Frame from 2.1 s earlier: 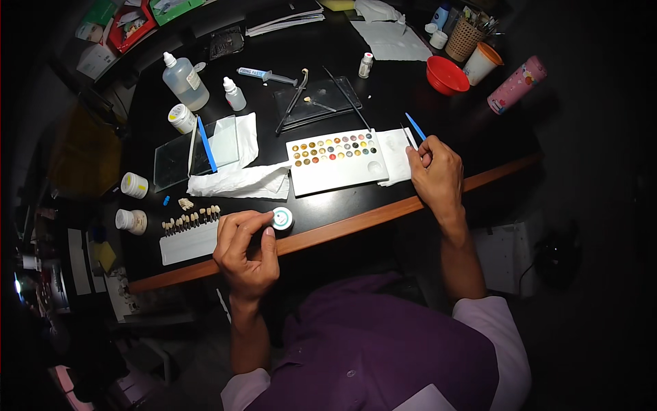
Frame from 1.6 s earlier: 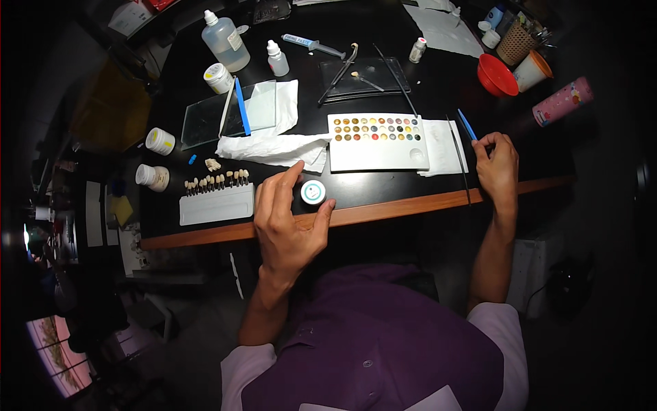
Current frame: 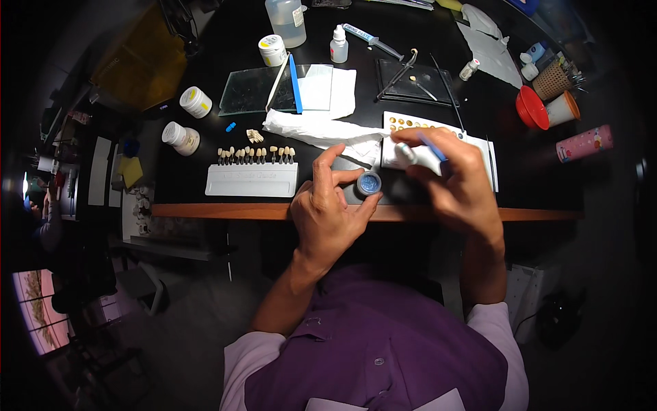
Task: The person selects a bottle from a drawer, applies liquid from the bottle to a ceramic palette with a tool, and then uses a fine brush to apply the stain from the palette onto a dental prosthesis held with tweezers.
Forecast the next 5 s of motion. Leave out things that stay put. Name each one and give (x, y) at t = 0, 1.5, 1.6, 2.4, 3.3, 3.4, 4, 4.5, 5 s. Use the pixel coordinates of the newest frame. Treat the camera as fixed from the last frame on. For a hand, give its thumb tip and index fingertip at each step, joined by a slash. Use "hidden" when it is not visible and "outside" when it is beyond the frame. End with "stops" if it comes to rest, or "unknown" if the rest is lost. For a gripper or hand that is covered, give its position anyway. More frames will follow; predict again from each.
blue plastic spatula: (435, 150) (412, 196) (410, 195) (402, 194) (397, 203) (397, 203) (441, 180) (433, 175) (435, 174)
small jar of blue stain: (369, 185) (379, 190) (377, 189) (375, 190) (374, 191) (375, 190) (377, 189) (388, 190) (388, 188)
small white jar lid: (404, 154) (517, 166) stops
left hand: (374, 191)/(339, 143) (379, 192)/(372, 169) (379, 193)/(374, 170) (377, 193)/(375, 172) (372, 197)/(372, 172) (372, 198)/(372, 172) (382, 195)/(376, 169) (392, 198)/(388, 167) (392, 197)/(387, 163)
right hand: (412, 163)/(399, 129) (433, 214)/(417, 188) (433, 214)/(417, 188) (420, 210)/(412, 190) (411, 218)/(411, 211) (412, 217)/(411, 210) (448, 188)/(443, 175) (442, 197)/(437, 173) (450, 196)/(445, 173)

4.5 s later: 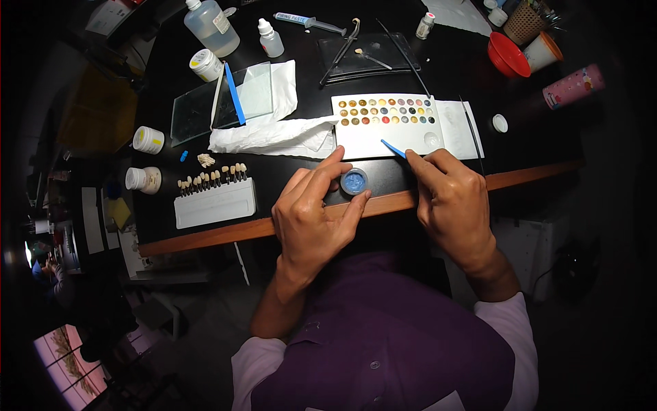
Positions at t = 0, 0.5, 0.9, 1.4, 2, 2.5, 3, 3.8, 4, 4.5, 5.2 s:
blue plastic spatula: (402, 154) (404, 153) (421, 157) (422, 166) (417, 165) (415, 167) (417, 166) (369, 187) (364, 195) (369, 197) (404, 152)
small jar of blue stain: (354, 183) (354, 180) (345, 188) (348, 187) (344, 184) stops
left hand: (362, 189)/(348, 158) (362, 188)/(346, 154) (358, 185)/(342, 165) (357, 183)/(335, 156) (349, 185)/(331, 153) (350, 189)/(327, 148) (352, 189)/(328, 147) (344, 193)/(327, 151) stops
right hand: (418, 177)/(407, 152) (427, 174)/(416, 149) (436, 172)/(426, 151) (434, 173)/(423, 155) (430, 172)/(420, 154) (427, 172)/(418, 155) (430, 170)/(421, 154) (389, 199)/(379, 183) (382, 206)/(374, 191) (391, 205)/(380, 190) (419, 171)/(411, 151)

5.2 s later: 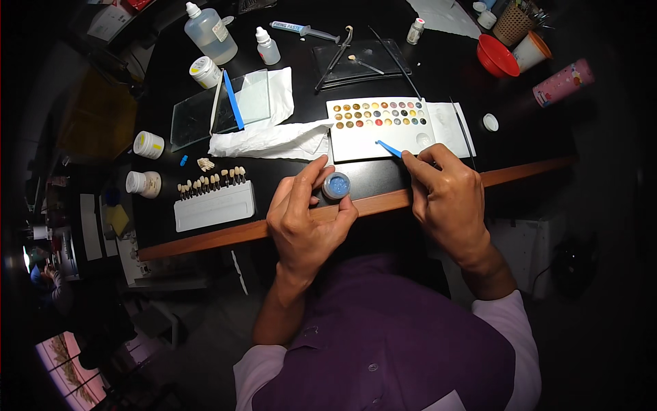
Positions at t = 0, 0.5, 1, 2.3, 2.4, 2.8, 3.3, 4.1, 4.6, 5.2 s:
blue plastic spatula: (397, 153) (487, 127) (517, 119) (364, 146) (366, 136) (363, 142) (369, 153) (479, 43) (537, 91) hidden
small jar of blue stain: (336, 186) (335, 186) (339, 181) (355, 176) (356, 174) (356, 171) (350, 176) (435, 67) stops
small white jar lid: (491, 122) (492, 122) (494, 121) (344, 180) (347, 175) (345, 173) (345, 175) (437, 62) stops
left hand: (340, 194)/(324, 153) (340, 192)/(319, 154) (350, 189)/(317, 147) (354, 188)/(311, 169) (352, 187)/(312, 169) (344, 189)/(312, 169) (346, 185)/(321, 172) (233, 288)/(231, 288) (167, 303)/(171, 303) (163, 273)/(149, 274)
right hand: (412, 172)/(404, 152) (470, 131)/(477, 120) (490, 124)/(504, 117) (354, 182)/(345, 164) (354, 182)/(350, 161) (343, 184)/(357, 161) (343, 179)/(368, 166) (450, 52)/(467, 59) (524, 98)/(520, 94) (543, 110)/(542, 107)

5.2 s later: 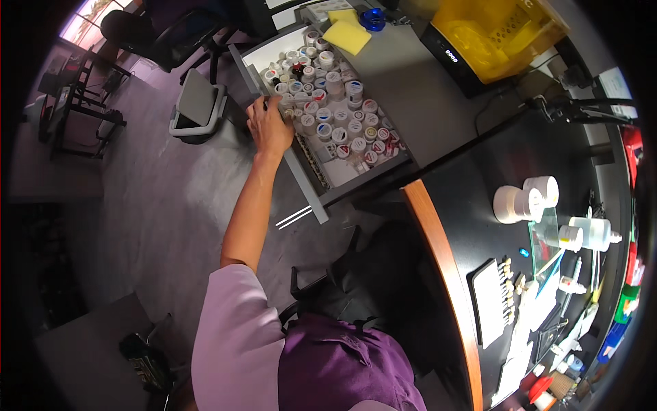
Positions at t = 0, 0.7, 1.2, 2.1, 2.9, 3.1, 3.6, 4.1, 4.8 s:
blue plastic spatula: hidden hidden hidden outside (480, 407) (481, 408) (478, 409) (483, 409) (507, 399)
small white dropper bottle: hidden hidden (294, 54) (478, 405) (480, 396) (482, 397) (480, 395) (484, 392) (503, 385)
left hand: (287, 114)/(279, 93) (277, 69)/(278, 64) (287, 34)/(275, 44) (488, 398)/(481, 392) (491, 390)/(495, 384) (493, 394)/(498, 385) (493, 386)/(485, 381) (508, 376)/(490, 369) (504, 374)/(489, 369)
right hand: outside/(509, 410) outside outside (476, 407)/(487, 391) (477, 395)/(486, 382) (478, 395)/(488, 382) (474, 393)/(487, 386) (482, 388)/(494, 386) (503, 379)/(509, 377)

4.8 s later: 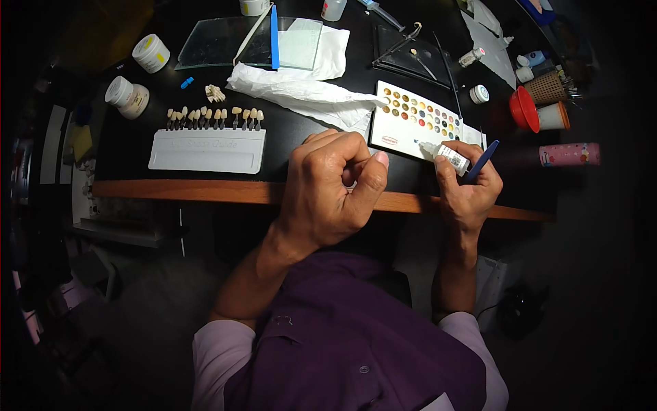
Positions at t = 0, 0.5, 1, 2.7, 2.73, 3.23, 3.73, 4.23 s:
blue plastic spatula: (481, 162) (483, 161) (482, 163) (483, 222) (483, 221) (533, 177) (525, 122) (510, 142)
small white dropper bottle: (450, 157) (451, 159) (450, 158) (436, 197) (437, 196) (500, 157) (498, 116) (507, 117)
white dropper bottle cap: hidden hidden hidden (434, 181) (434, 180) (501, 140) (507, 111) (518, 114)
left hand: (379, 154)/(351, 173) (381, 158)/(355, 176) (380, 156)/(355, 177) (422, 191)/(442, 122) (422, 198)/(444, 129) (407, 184)/(427, 141) (372, 166)/(380, 153) (374, 168)/(381, 151)
right hand: (438, 152)/(444, 142) (439, 153)/(445, 141) (438, 153)/(444, 142) (422, 212)/(445, 188) (423, 212)/(446, 187) (493, 162)/(499, 145) (498, 114)/(504, 105) (514, 148)/(508, 122)

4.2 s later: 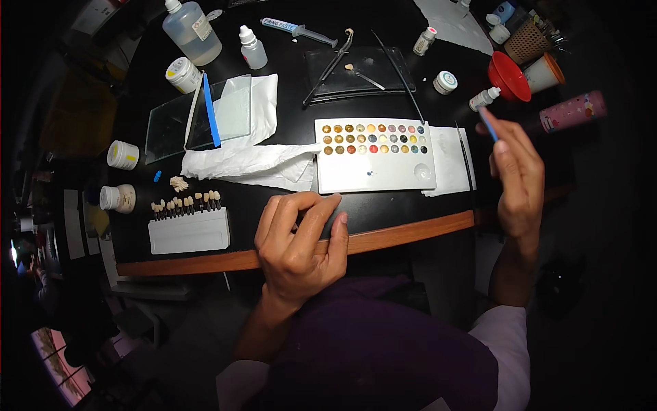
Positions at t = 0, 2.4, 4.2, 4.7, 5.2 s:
blue plastic spatula: (491, 129) (394, 180) (400, 180) (393, 181) (391, 181)
right hand: (496, 136)/(483, 106) (421, 204)/(400, 176) (421, 210)/(402, 177) stops

